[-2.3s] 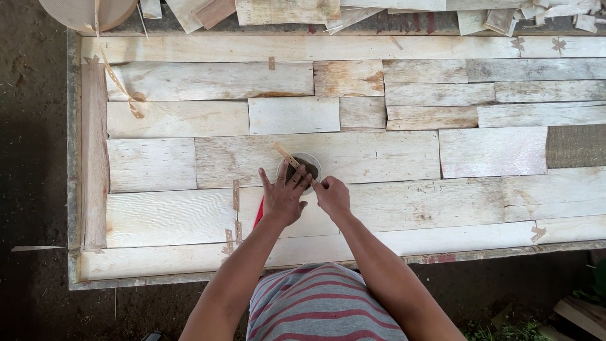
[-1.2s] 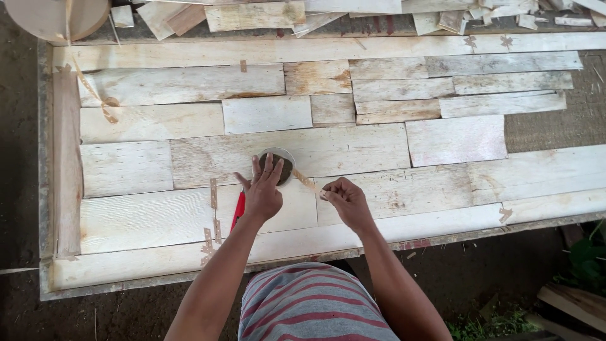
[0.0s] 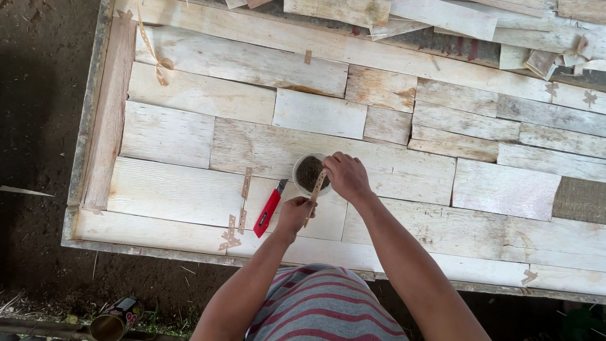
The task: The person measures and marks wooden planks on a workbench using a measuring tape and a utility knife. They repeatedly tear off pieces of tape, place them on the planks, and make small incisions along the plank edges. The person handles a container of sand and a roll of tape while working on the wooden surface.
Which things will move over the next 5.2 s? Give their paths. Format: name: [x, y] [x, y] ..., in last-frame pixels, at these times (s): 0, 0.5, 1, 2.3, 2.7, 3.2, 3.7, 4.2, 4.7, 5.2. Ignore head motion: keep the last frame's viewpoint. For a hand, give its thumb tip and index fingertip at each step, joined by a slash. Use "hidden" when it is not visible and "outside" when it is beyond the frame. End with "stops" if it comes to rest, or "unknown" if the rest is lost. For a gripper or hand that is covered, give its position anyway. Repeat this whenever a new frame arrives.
short strip of brown perforated tape: [315, 194] [319, 192] [315, 216] [349, 226] [350, 222] [349, 217] stops
left hand: [312, 203]/[315, 206] [317, 201]/[321, 207] [310, 229]/[311, 233] [338, 222]/[341, 223] [339, 200]/[338, 205] [348, 186]/[350, 190] [352, 182]/[356, 184] [351, 183]/[354, 184] [353, 181]/[355, 184] [356, 179]/[354, 182]
right hand: [325, 169]/[327, 166] [317, 179]/[339, 159] [323, 174]/[340, 162] [362, 233]/[359, 229] [357, 238]/[356, 236] [352, 242]/[352, 240] [344, 245]/[344, 247] stops

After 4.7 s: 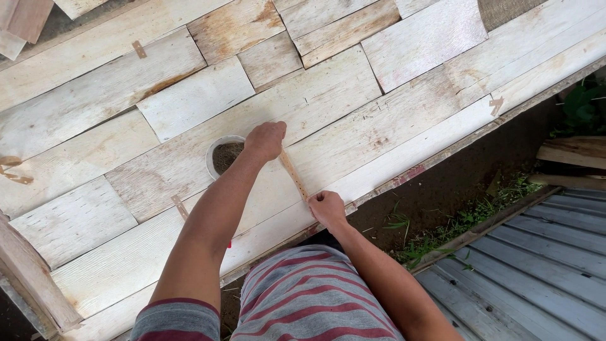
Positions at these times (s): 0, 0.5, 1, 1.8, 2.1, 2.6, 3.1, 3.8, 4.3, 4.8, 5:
short strip of brown perforated tape: [294, 176] [294, 177] [295, 176] [298, 181] [297, 179] [291, 175] [282, 170] [286, 166] stops
left hand: [276, 139]/[279, 141] [277, 136]/[278, 140] [277, 136]/[278, 136] [298, 151]/[299, 128] [320, 160]/[300, 133] [323, 162]/[300, 134] [331, 170]/[304, 146] [353, 192]/[315, 170] [310, 206]/[304, 193] [310, 206]/[282, 185] [311, 197]/[286, 174]
right hand: [310, 202]/[311, 205] [310, 201]/[310, 205] [308, 200]/[310, 205] [309, 202]/[313, 205] [311, 201]/[317, 204] [335, 202]/[334, 198] [368, 184]/[369, 179] [368, 182]/[370, 177] [337, 178]/[342, 174] [311, 192]/[312, 185] [307, 189]/[310, 186]

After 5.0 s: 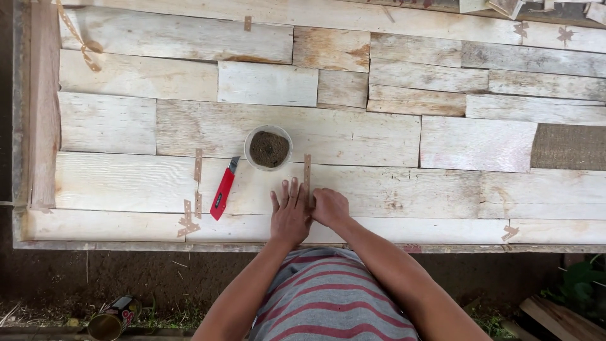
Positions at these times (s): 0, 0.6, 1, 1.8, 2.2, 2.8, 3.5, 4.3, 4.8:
red utility knife: [223, 190] [223, 190] [223, 190] [223, 190] [223, 190] [223, 190] [223, 190] [223, 190] [228, 178]
left hand: [313, 217]/[303, 184] [312, 216]/[312, 188] [315, 205]/[314, 182] [314, 204]/[312, 171] [313, 204]/[317, 178] [312, 235]/[311, 209] [314, 258]/[310, 231] [300, 240]/[300, 234] [236, 192]/[217, 173]
right hand: [313, 208]/[317, 206] [308, 168]/[318, 165] [306, 154]/[320, 155] [309, 148]/[323, 153] [310, 150]/[323, 154] [304, 174]/[318, 156] [300, 214]/[315, 195] [302, 217]/[314, 195] [282, 171]/[298, 158]

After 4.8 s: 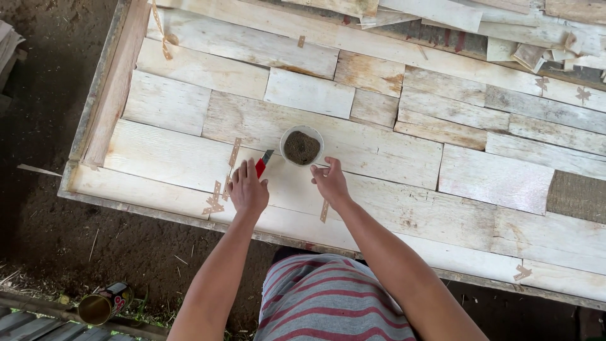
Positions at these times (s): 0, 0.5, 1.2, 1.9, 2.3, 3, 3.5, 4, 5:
clear plastic cup with dark contents: [302, 146] [302, 148] [318, 160] [294, 138] [259, 119] [246, 111] stops
red utility knife: [259, 169] [274, 175] [303, 191] [278, 179] [270, 176] [267, 164] [287, 167] stops
long curled strip of brown perforated tape: [165, 40] [165, 40] [165, 40] [165, 40] [165, 40] [165, 40] [165, 40] [165, 40] [175, 60]
left hand: [265, 181]/[252, 161] [278, 179]/[269, 165] [308, 196]/[295, 184] [271, 177]/[268, 170] [249, 170]/[253, 161] [228, 157]/[234, 160] [218, 160]/[224, 164] [151, 83]/[158, 84] [161, 49]/[174, 53]
right hand: [313, 167]/[327, 160] [315, 160]/[323, 157] [321, 187]/[330, 184] [299, 151]/[307, 152] [264, 131]/[275, 134] [244, 163]/[247, 163] [243, 162]/[252, 158] [176, 80]/[187, 72] [180, 67]/[181, 67]

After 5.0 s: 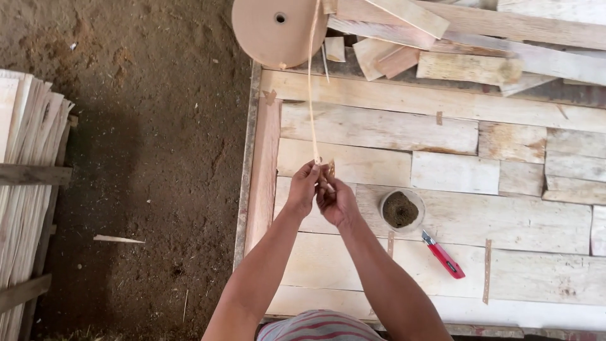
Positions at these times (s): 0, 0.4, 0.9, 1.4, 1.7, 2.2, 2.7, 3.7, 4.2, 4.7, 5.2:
long curled strip of brown perforated tape: [322, 169] [326, 199] [346, 194] [346, 190] [348, 192] [345, 202] [340, 208] [343, 232] [352, 237] [356, 239] [360, 241]
left hand: [316, 166]/[321, 162] [322, 179]/[320, 179] [349, 202]/[347, 203] [337, 165]/[337, 170] [353, 166]/[352, 167] [352, 165]/[352, 165] [345, 166]/[346, 166] [353, 192]/[355, 195] [349, 170]/[349, 175] [364, 171]/[362, 172] [362, 174]/[360, 177]
right hand: [328, 175]/[324, 172] [338, 205]/[340, 206] [343, 164]/[344, 165] [349, 183]/[347, 183] [350, 193]/[349, 191] [343, 221]/[342, 221] [337, 224]/[337, 227] [355, 181]/[349, 183] [357, 176]/[355, 179] [359, 175]/[356, 179] [354, 179]/[355, 183]

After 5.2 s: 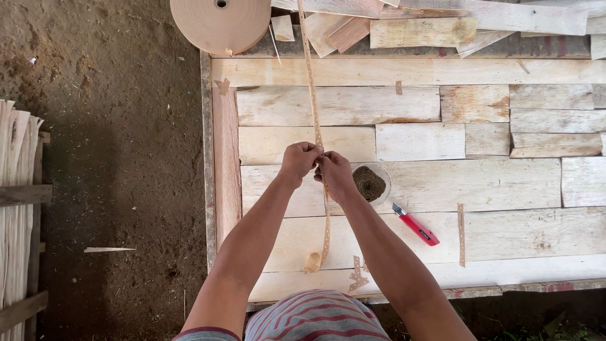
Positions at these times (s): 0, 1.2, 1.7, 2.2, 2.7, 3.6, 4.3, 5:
long curled strip of brown perforated tape: [328, 216] [309, 233] [266, 225] [237, 217] [234, 213] [254, 220] [341, 205] [367, 185]
left hand: [322, 150]/[321, 153] [280, 172]/[282, 173] [247, 166]/[252, 169] [208, 159]/[207, 162] [209, 159]/[212, 163] [209, 168]/[213, 167] [339, 184]/[338, 187] [349, 134]/[349, 133]
right hand: [315, 155]/[316, 159] [297, 170]/[296, 171] [244, 162]/[245, 162] [211, 158]/[213, 158] [216, 155]/[218, 155] [247, 167]/[246, 166] [340, 212]/[348, 188] [378, 224]/[373, 229]

